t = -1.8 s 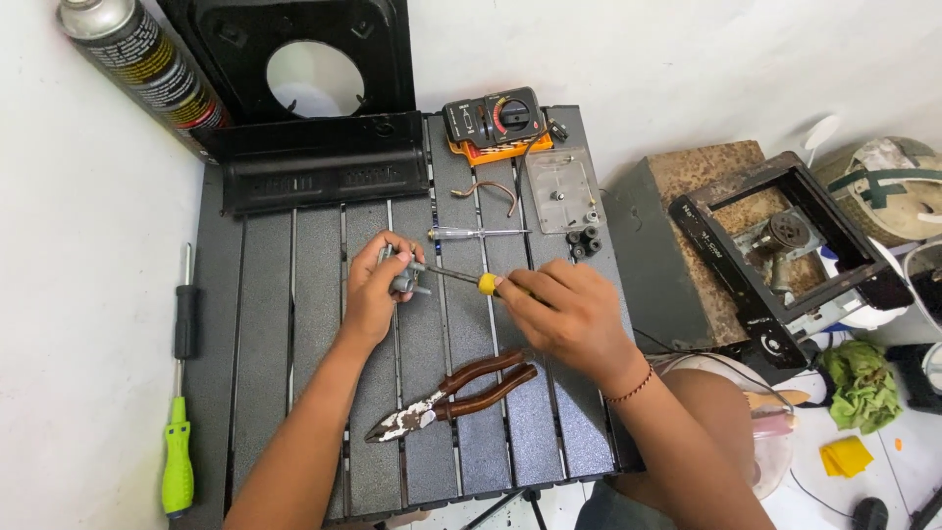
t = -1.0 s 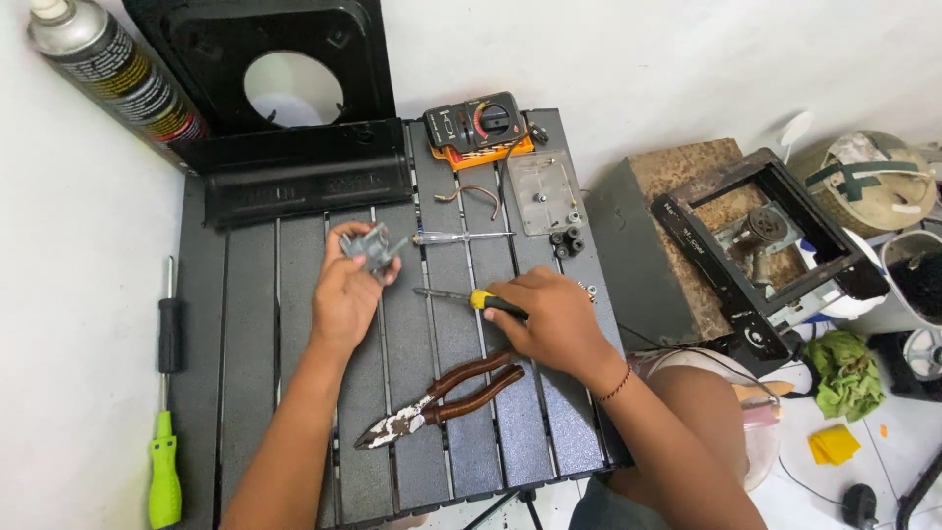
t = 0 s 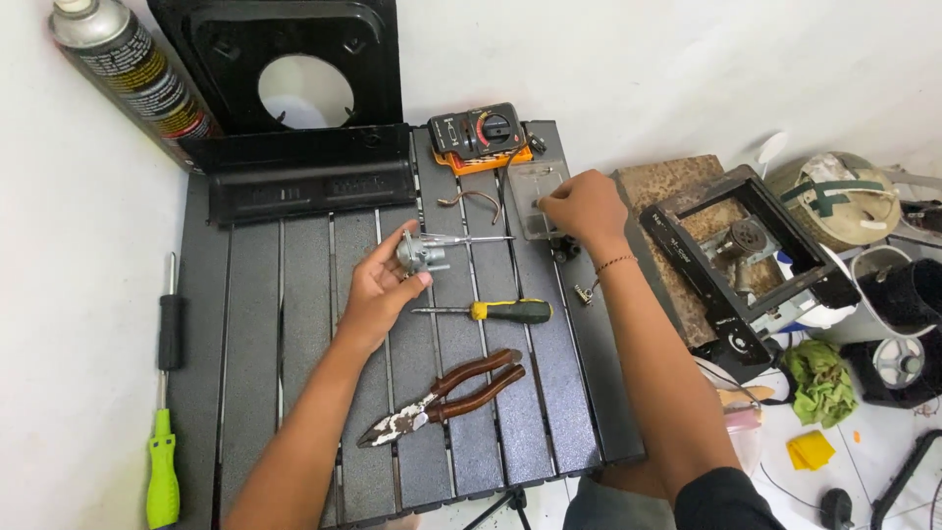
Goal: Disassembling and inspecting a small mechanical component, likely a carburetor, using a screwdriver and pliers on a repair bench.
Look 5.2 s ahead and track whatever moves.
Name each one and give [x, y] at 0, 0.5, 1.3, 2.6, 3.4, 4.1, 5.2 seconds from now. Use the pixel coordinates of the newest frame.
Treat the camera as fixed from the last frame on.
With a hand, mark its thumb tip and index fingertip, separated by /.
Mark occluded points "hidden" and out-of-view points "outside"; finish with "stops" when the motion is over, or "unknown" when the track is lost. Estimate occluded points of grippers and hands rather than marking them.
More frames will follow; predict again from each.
small gray metal valve body: [421, 253] [425, 258] [436, 276] stops
small metal screw: hidden [570, 207] [458, 282] [456, 279] [453, 278] [455, 282] [454, 287]
left hand: [431, 279]/[415, 224] [436, 283]/[422, 227] [454, 300]/[451, 246] [446, 294]/[446, 242] stops
right hand: [547, 203]/[555, 202] [554, 198]/[559, 196] [455, 289]/[453, 277] [459, 283]/[453, 277] [464, 281]/[456, 278] [461, 285]/[455, 277] [457, 289]/[450, 283]

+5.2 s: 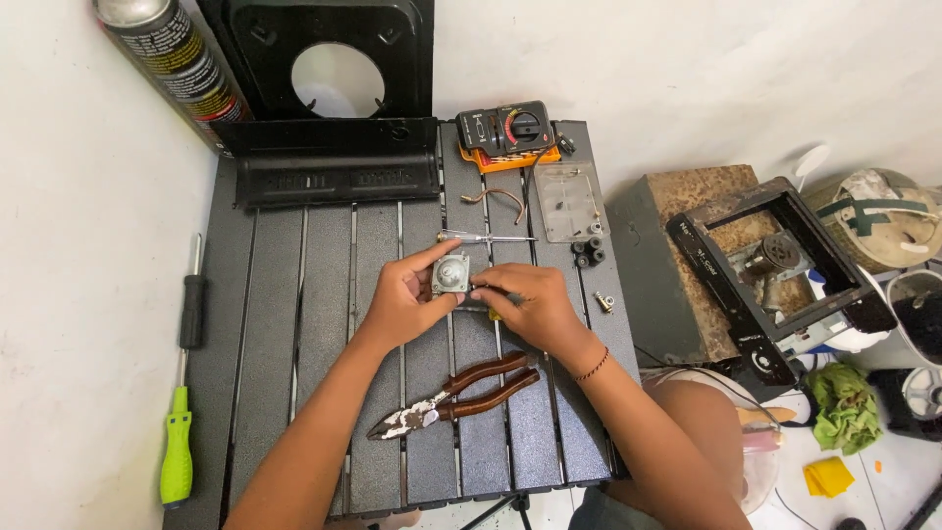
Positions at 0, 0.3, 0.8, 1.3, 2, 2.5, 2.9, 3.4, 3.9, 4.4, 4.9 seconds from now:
small gray metal valve body: [450, 274] [451, 273] [450, 270] [457, 262] [401, 237] [415, 242] [416, 243] [426, 248] [425, 248] [411, 243] [407, 244]
yellow and black screwdriver: [492, 314] [492, 314] [492, 314] [492, 314] [495, 313] [508, 284] [508, 282] [519, 287] [517, 286] [504, 283] [496, 296]
left hand: [464, 292]/[463, 235] [465, 294]/[465, 236] [461, 291]/[461, 232] [468, 290]/[456, 232] [412, 258]/[403, 210] [436, 268]/[414, 213] [432, 267]/[412, 212] [440, 278]/[430, 221] [443, 280]/[424, 222] [433, 270]/[413, 216] [428, 274]/[416, 223]
right hand: [475, 289]/[469, 282] [473, 287]/[470, 283] [475, 286]/[473, 280] [486, 285]/[479, 283] [496, 328]/[493, 301] [507, 298]/[504, 274] [508, 295]/[505, 273] [526, 302]/[522, 277] [520, 304]/[518, 274] [516, 299]/[512, 279] [505, 310]/[501, 311]

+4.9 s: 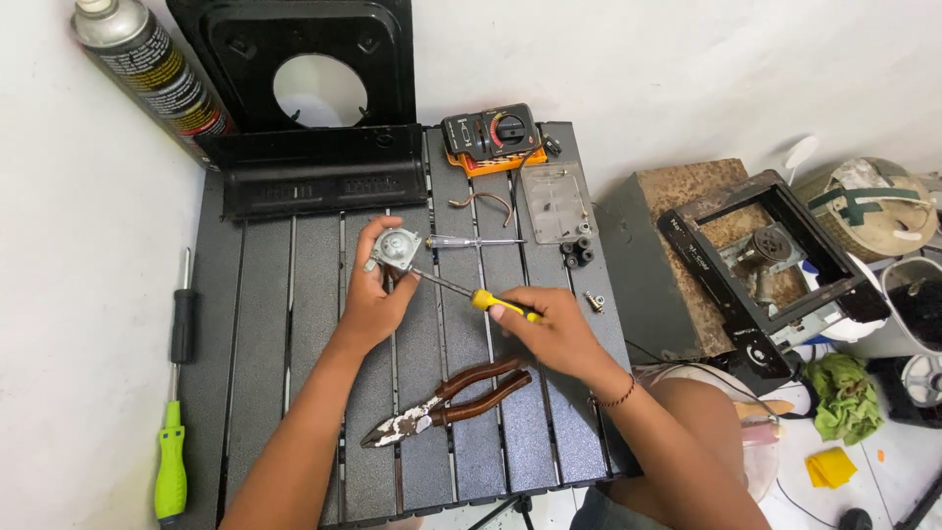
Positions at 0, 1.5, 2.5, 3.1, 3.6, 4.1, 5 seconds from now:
small gray metal valve body: [395, 250] [387, 251] [384, 249] [409, 263] [410, 262] [410, 262] [426, 272]
left hand: [417, 279]/[403, 229] [410, 276]/[395, 230] [401, 254]/[380, 225] [386, 251]/[418, 236] [390, 255]/[418, 238] [391, 255]/[418, 236] [392, 267]/[438, 243]
right hand: [493, 312]/[489, 313] [492, 308]/[481, 311] [530, 287]/[529, 277] [601, 210]/[585, 207] [599, 226]/[589, 225] [599, 216]/[591, 209] [589, 222]/[585, 214]

